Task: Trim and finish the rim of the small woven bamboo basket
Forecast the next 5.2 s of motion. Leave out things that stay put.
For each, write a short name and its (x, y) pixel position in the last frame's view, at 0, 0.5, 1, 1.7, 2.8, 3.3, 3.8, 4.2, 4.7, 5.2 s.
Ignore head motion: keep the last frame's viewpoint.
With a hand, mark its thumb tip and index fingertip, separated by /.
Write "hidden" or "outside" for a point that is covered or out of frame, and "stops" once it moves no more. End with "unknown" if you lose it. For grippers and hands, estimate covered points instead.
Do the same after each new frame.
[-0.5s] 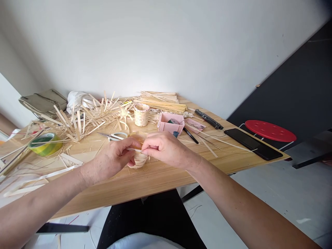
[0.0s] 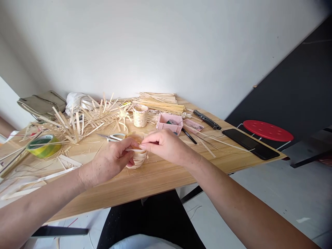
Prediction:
small woven bamboo basket: (136, 152) (136, 154) (134, 155) (134, 140) (134, 150) (133, 151) (141, 152) (139, 151) (136, 150) (128, 142)
long flat bamboo strip: (54, 174) (47, 177) (49, 176) (49, 177) (51, 178) (51, 177) (30, 187) (29, 187) (25, 189) (34, 185)
thin bamboo binding strand: hidden hidden (146, 145) hidden hidden hidden (148, 168) (147, 168) (144, 165) (136, 168)
left hand: (133, 153)/(138, 151) (139, 153)/(138, 154) (136, 151)/(137, 151) (133, 155)/(136, 158) (126, 168)/(135, 168) (126, 170)/(137, 171) (137, 164)/(145, 167) (138, 161)/(143, 166) (136, 160)/(140, 163) (130, 150)/(130, 160)
right hand: (141, 145)/(146, 155) (141, 151)/(143, 157) (142, 150)/(138, 148) (153, 145)/(141, 148) (143, 158)/(151, 169) (141, 160)/(147, 169) (143, 152)/(148, 166) (141, 153)/(146, 167) (138, 149)/(145, 158) (128, 154)/(137, 162)

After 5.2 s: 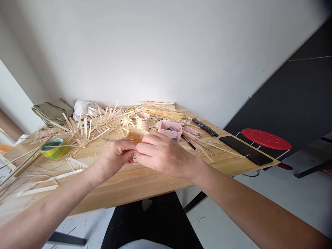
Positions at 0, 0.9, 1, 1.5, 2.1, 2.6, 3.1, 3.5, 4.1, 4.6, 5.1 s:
small woven bamboo basket: (136, 144) (127, 143) (127, 144) (132, 149) (131, 147) (129, 147) (126, 146) (124, 144) (123, 145) (125, 146) (127, 151)
long flat bamboo strip: (62, 176) (67, 174) (66, 175) (65, 174) (72, 173) (70, 173) (70, 174) (73, 173) (73, 173) (73, 173) (77, 173)
thin bamboo binding strand: (144, 165) (129, 169) (128, 169) (130, 163) (137, 158) (136, 159) (135, 158) (137, 160) (136, 161) (139, 164) (137, 161)
left hand: (137, 151)/(137, 160) (125, 152)/(126, 152) (125, 152)/(126, 153) (125, 153)/(123, 153) (129, 158)/(129, 158) (131, 159)/(129, 159) (128, 160)/(130, 160) (128, 160)/(134, 158) (125, 160)/(131, 157) (126, 164)/(134, 161) (132, 172)/(138, 167)
right hand: (137, 153)/(144, 161) (126, 192)/(113, 201) (126, 193)/(113, 202) (138, 163)/(130, 167) (144, 159)/(136, 164) (143, 159)/(136, 165) (144, 160)/(135, 164) (146, 161)/(136, 166) (142, 161)/(137, 166) (144, 157)/(140, 159) (144, 159)/(147, 167)

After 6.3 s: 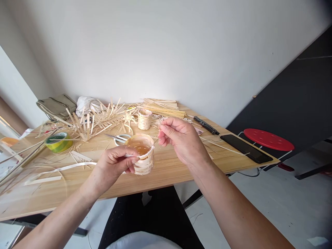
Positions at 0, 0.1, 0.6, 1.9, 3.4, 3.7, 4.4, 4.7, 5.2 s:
small woven bamboo basket: (140, 154) (140, 152) (139, 151) (140, 154) (145, 153) (145, 153) (140, 141) (134, 139) (131, 141)
long flat bamboo strip: (74, 165) (74, 165) (76, 165) (77, 165) (66, 169) (67, 168) (71, 166) (72, 165) (69, 166)
thin bamboo binding strand: (157, 135) (157, 135) hidden hidden (153, 168) (152, 168) (142, 159) (137, 156) (124, 162)
left hand: (141, 157)/(141, 160) (141, 158)/(141, 160) (133, 168)/(138, 172) (137, 171)/(142, 176) (142, 161)/(147, 167) (142, 160)/(145, 167) (137, 151)/(142, 155) (133, 146)/(136, 147) (132, 144)/(130, 145)
right hand: (159, 125)/(160, 129) (160, 125)/(160, 129) (153, 152)/(152, 164) (148, 161)/(152, 172) (147, 154)/(151, 161) (145, 152)/(151, 161) (132, 167)/(137, 175) (138, 170)/(128, 178) (134, 167)/(123, 171)

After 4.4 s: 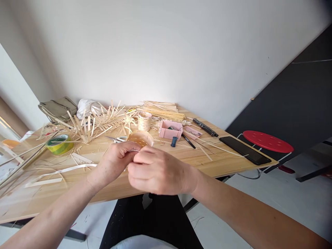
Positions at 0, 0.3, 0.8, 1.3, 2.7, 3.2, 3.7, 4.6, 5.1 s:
small woven bamboo basket: (140, 143) (134, 142) (131, 143) (132, 145) (127, 137) (129, 138) (130, 140) (135, 150) (140, 160)
long flat bamboo strip: (74, 167) (74, 167) (71, 167) (71, 168) (76, 166) (78, 166) (77, 166) (82, 167) (77, 168)
thin bamboo binding strand: (142, 161) (138, 157) (125, 163) (135, 150) (139, 152) (139, 153) (140, 155) (144, 151) (148, 140)
left hand: (137, 153)/(142, 157) (134, 148)/(136, 149) (132, 146)/(130, 147) (133, 148)/(130, 148) (129, 153)/(135, 151) (130, 154)/(137, 151) (128, 157)/(138, 154) (134, 166)/(143, 166) (141, 162)/(141, 163)
right hand: (132, 168)/(137, 177) (139, 171)/(128, 179) (135, 169)/(124, 172) (143, 150)/(135, 157) (147, 152)/(140, 160) (145, 153)/(139, 157) (145, 153)/(141, 159) (146, 136)/(147, 144) (146, 130)/(146, 135)

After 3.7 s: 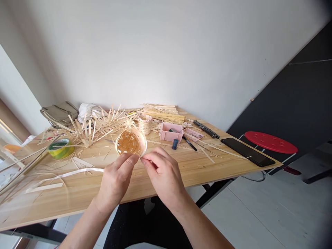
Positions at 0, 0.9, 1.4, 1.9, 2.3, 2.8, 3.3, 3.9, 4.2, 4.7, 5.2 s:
small woven bamboo basket: (131, 143) (137, 154) (142, 164) (140, 161) (140, 169) (142, 170) (148, 170) (149, 181) (149, 181) (148, 183) (148, 180)
long flat bamboo strip: (79, 171) (84, 171) (78, 173) (76, 173) (78, 173) (78, 173) (82, 174) (110, 189) (108, 186) (110, 190) (109, 192)
thin bamboo binding strand: (141, 159) (145, 155) (149, 144) (147, 144) hidden hidden hidden hidden hidden hidden hidden
left hand: (130, 160)/(139, 157) (135, 170)/(145, 170) (143, 166)/(142, 167) (142, 165)/(141, 164) (143, 166)/(138, 160) (142, 170)/(139, 162) (136, 178)/(133, 176) (136, 168)/(129, 167) (137, 172)/(131, 168) (144, 165)/(130, 173) (142, 168)/(129, 171)
right hand: (147, 157)/(142, 162) (147, 140)/(148, 148) (147, 134)/(147, 138) (150, 139)/(143, 139) (143, 161)/(148, 170) (147, 164)/(150, 174) (153, 163)/(156, 173) (155, 171)/(157, 177) stops

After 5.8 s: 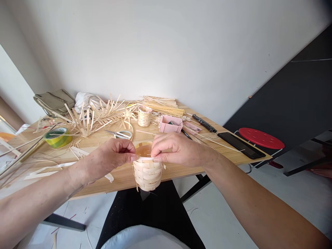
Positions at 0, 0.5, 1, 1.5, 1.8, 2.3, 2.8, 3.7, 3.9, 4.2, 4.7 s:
small woven bamboo basket: (147, 167) (147, 166) (144, 163) (143, 164) (144, 164) (142, 161) (140, 157) (139, 146) stops
long flat bamboo strip: (109, 178) (109, 177) (108, 176) (111, 178) (115, 178) (117, 179) (116, 177) (69, 166) (72, 165) (76, 164) (74, 163)
left hand: (141, 156)/(131, 160) (139, 156)/(134, 159) (135, 155)/(137, 159) (141, 157)/(136, 158) (145, 155)/(136, 158) (142, 152)/(138, 152) (143, 154)/(144, 158) (131, 166)/(139, 166) (134, 164)/(141, 165) stops
right hand: (152, 157)/(154, 164) (152, 158)/(155, 165) (150, 155)/(151, 163) (149, 155)/(151, 163) (150, 154)/(150, 160) (148, 153)/(149, 159) (146, 154)/(146, 160) (160, 151)/(159, 164) (158, 149)/(160, 162) (156, 148)/(159, 160) (155, 151)/(157, 162)

